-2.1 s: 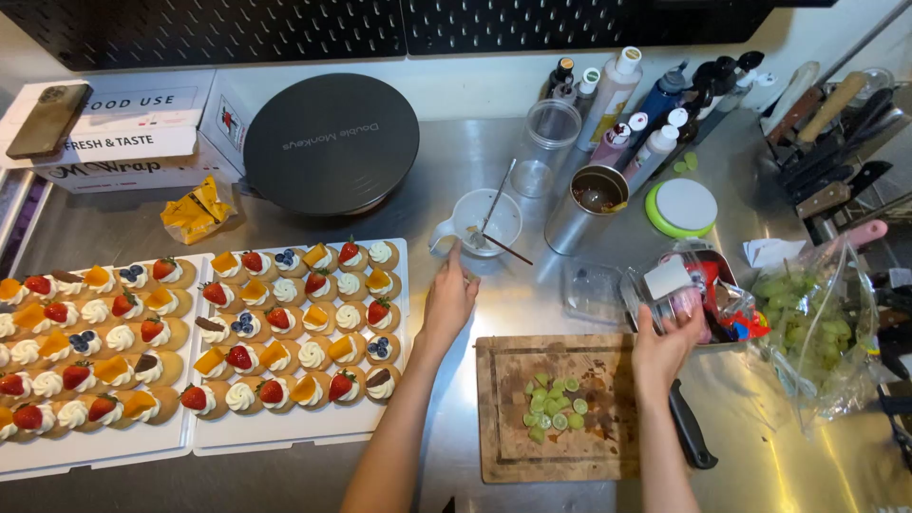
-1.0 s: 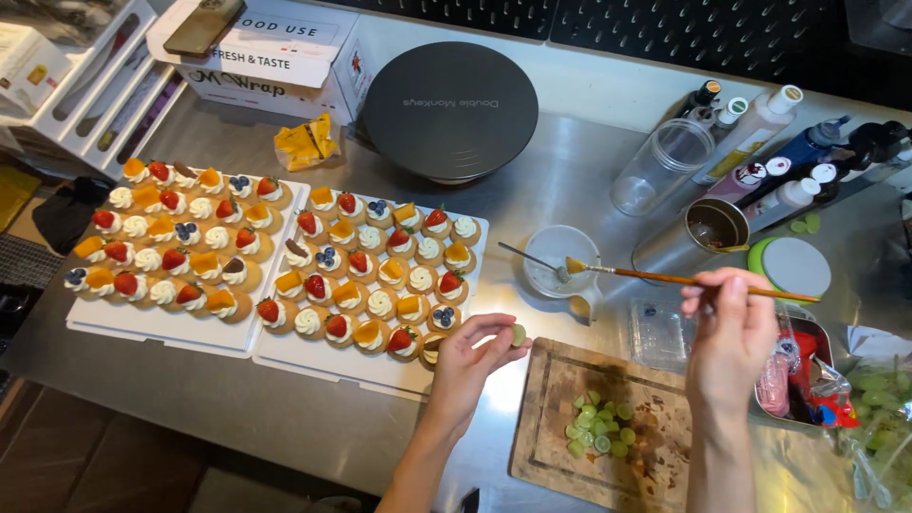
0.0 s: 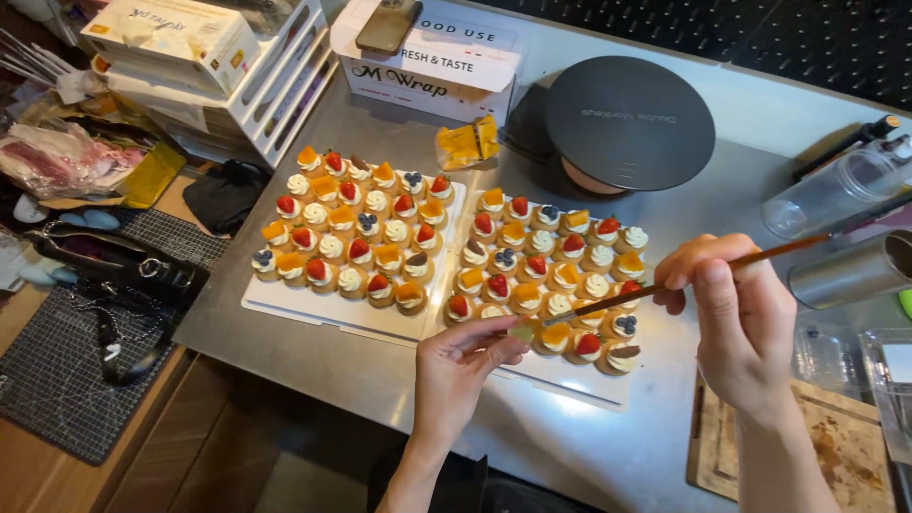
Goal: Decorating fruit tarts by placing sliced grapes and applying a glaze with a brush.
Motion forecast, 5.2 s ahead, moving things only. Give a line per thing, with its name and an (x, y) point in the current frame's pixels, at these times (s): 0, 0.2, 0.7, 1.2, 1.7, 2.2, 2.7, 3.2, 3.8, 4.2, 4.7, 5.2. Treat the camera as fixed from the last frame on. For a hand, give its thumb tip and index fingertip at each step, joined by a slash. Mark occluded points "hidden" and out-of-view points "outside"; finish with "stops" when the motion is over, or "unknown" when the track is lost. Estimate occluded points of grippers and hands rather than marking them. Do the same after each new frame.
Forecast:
wooden-handled glaze brush: (684, 281) (545, 262) (462, 250) (594, 318) (762, 418) outside outside outside (755, 319) (687, 315) (646, 304) (691, 300)
green grape slice: (520, 333) (458, 314) (396, 301) (403, 287) (408, 277) (413, 268) stops
green grape slice: hidden hidden hidden hidden hidden hidden hidden (703, 360) (567, 328) (525, 300) (509, 303) (492, 283)
left hand: (512, 343)/(513, 319) (452, 323)/(453, 297) (389, 309)/(394, 290) (407, 269)/(410, 265) (399, 275)/(396, 251) (733, 437)/(742, 427) (769, 424)/(794, 415) (689, 366)/(685, 347) (568, 339)/(560, 307) (510, 311)/(506, 292) (511, 317)/(504, 300) (494, 294)/(485, 284)
right hand: (708, 261)/(683, 274) (580, 247)/(565, 265) (504, 252)/(495, 262) (648, 333)/(623, 337) (820, 453)/(790, 444) outside outside outside/(910, 319) (761, 316)/(733, 313) (707, 321)/(682, 317) (674, 311)/(654, 309) (717, 303)/(694, 305)

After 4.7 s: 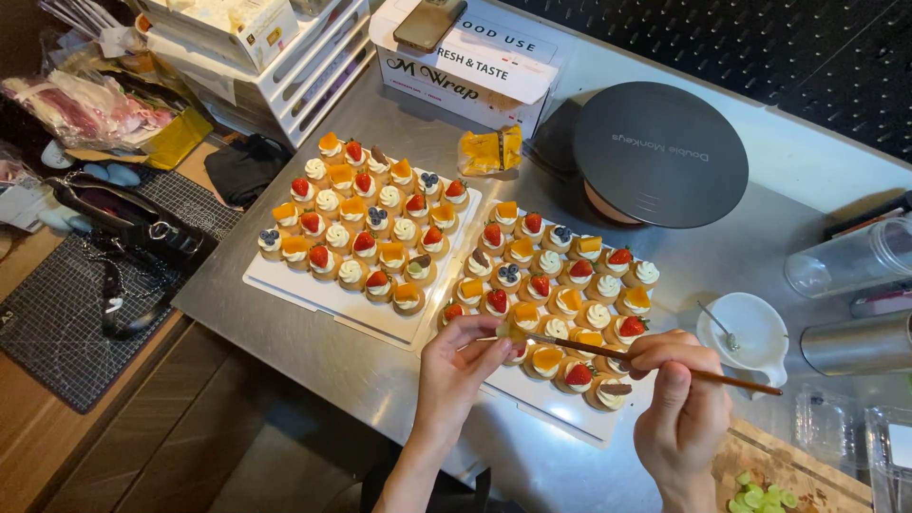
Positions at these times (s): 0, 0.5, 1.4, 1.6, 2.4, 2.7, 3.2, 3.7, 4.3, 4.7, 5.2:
wooden-handled glaze brush: (644, 361) (692, 360) (784, 425) (812, 439) (799, 358) outside outside outside (851, 484) (656, 356) (579, 302)
green grape slice: (504, 329) (491, 303) hidden hidden (475, 272) stops
green grape slice: hidden hidden hidden hidden hidden hidden hidden (783, 500) (638, 421) (512, 352) (375, 249)
left hand: (505, 343)/(501, 324) (491, 315)/(483, 302) (476, 272)/(476, 263) (475, 271)/(475, 263) outside outside/(766, 512) (741, 489)/(771, 491) (774, 500)/(775, 480) (628, 435)/(632, 408) (504, 367)/(507, 341) (373, 261)/(377, 244)
right hand: (674, 369)/(654, 361) (722, 361)/(697, 359) (832, 441)/(792, 439) (864, 461)/(818, 454) (816, 350)/(807, 353) outside outside outside (889, 484)/(844, 474) (678, 343)/(656, 351) (605, 297)/(587, 303)

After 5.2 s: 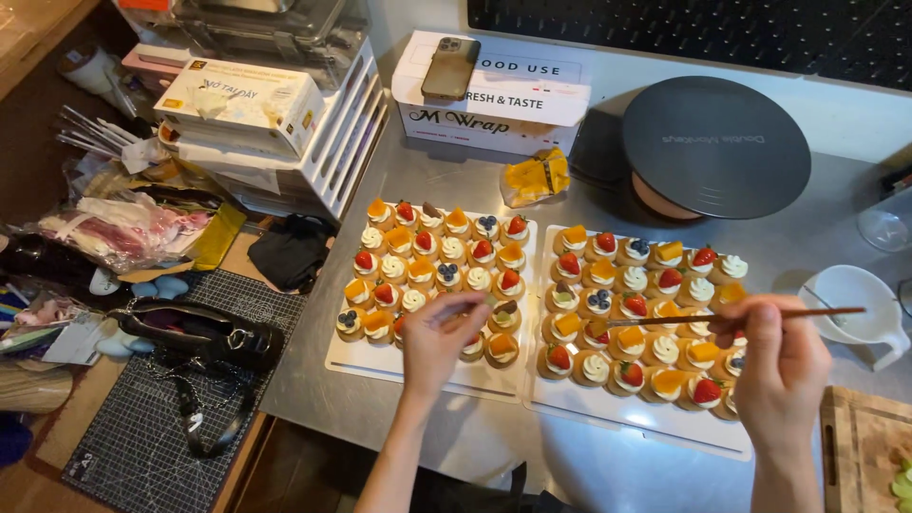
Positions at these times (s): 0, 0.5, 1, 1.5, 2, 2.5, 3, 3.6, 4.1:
wooden-handled glaze brush: (727, 318) (765, 336) (788, 333) (813, 357) outside outside outside outside outside
green grape slice: (484, 301) (431, 210) stops
left hand: (483, 313)/(481, 294) (427, 209)/(427, 201) (427, 215)/(427, 206) (398, 194)/(393, 187) outside (899, 495)/(885, 486) (906, 482)/(904, 467) outside outside
right hand: (760, 308)/(734, 316) (825, 348)/(797, 354) (846, 353)/(815, 354) (899, 397)/(857, 390) outside outside outside outside outside

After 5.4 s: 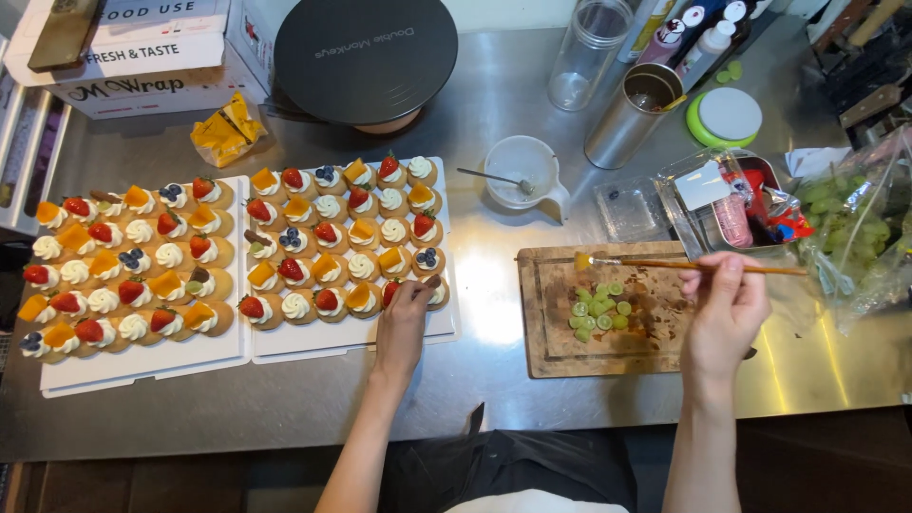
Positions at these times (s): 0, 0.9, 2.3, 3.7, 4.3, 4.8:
wooden-handled glaze brush: (690, 265) (636, 160) (794, 361) (377, 313) (501, 313) (531, 313)
green grape slice: hidden hidden hidden (271, 310) (312, 186) hidden
left hand: (420, 303)/(429, 288) (560, 331)/(554, 315) (635, 327)/(629, 299) (277, 321)/(281, 301) (322, 188)/(316, 181) (338, 199)/(335, 191)
right hand: (733, 259)/(707, 265) (655, 152)/(639, 155) (848, 376)/(812, 365) (386, 307)/(381, 306) (528, 320)/(514, 319) (561, 319)/(545, 320)

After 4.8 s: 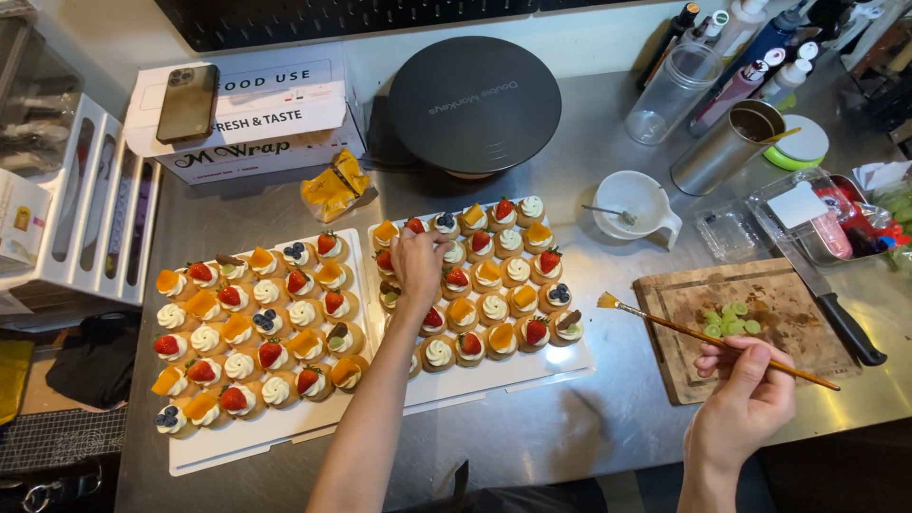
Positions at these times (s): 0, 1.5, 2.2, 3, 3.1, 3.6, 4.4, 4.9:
wooden-handled glaze brush: (718, 342) outside outside (779, 311) (738, 319) (696, 311) (766, 348) (786, 349)
green grape slice: hidden hidden (784, 297) (600, 304) (585, 310) (528, 308) hidden hidden
left hand: (448, 246)/(444, 239) (736, 313)/(718, 299) (780, 303)/(773, 292) (600, 319)/(593, 302) (583, 325)/(575, 307) (526, 316)/(521, 302) (462, 248)/(459, 237) (458, 248)/(456, 236)
right hand: (762, 346)/(733, 348) outside outside (825, 308)/(791, 305) (775, 313)/(745, 313) (728, 303)/(701, 308) (818, 353)/(783, 354) (838, 353)/(801, 355)

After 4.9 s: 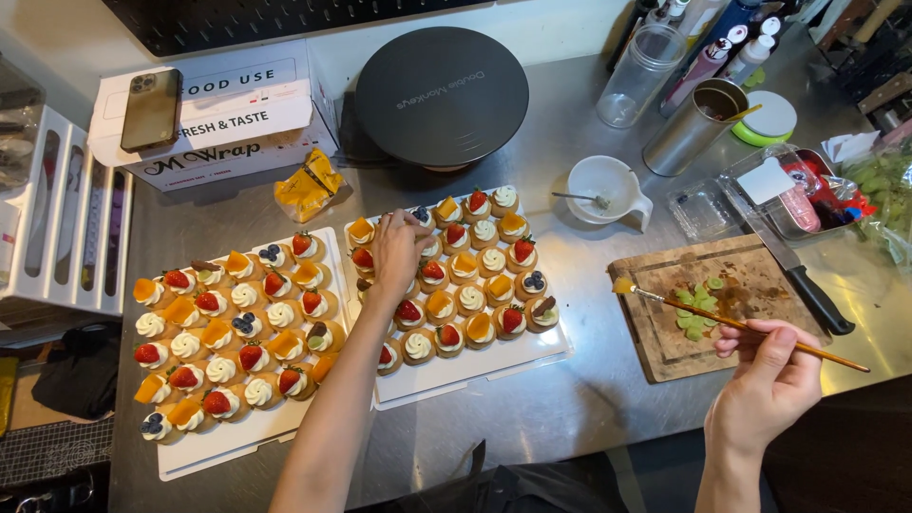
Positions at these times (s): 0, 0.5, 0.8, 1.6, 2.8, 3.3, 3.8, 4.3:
wooden-handled glaze brush: (741, 326) outside (901, 340) (880, 281) (796, 251) (815, 243) (827, 245) outside
green grape slice: hidden hidden hidden hidden (579, 236) (499, 191) (498, 193) (536, 188)
left hand: (429, 243)/(428, 230) (459, 221)/(448, 205) (659, 303)/(658, 292) (692, 349)/(699, 333) (579, 244)/(566, 230) (499, 190)/(493, 186) (494, 193)/(495, 188) (550, 194)/(540, 186)
right hand: (789, 328)/(756, 332) outside outside outside/(894, 279) (815, 249)/(791, 252) (841, 237)/(818, 239) (856, 239)/(833, 241) outside

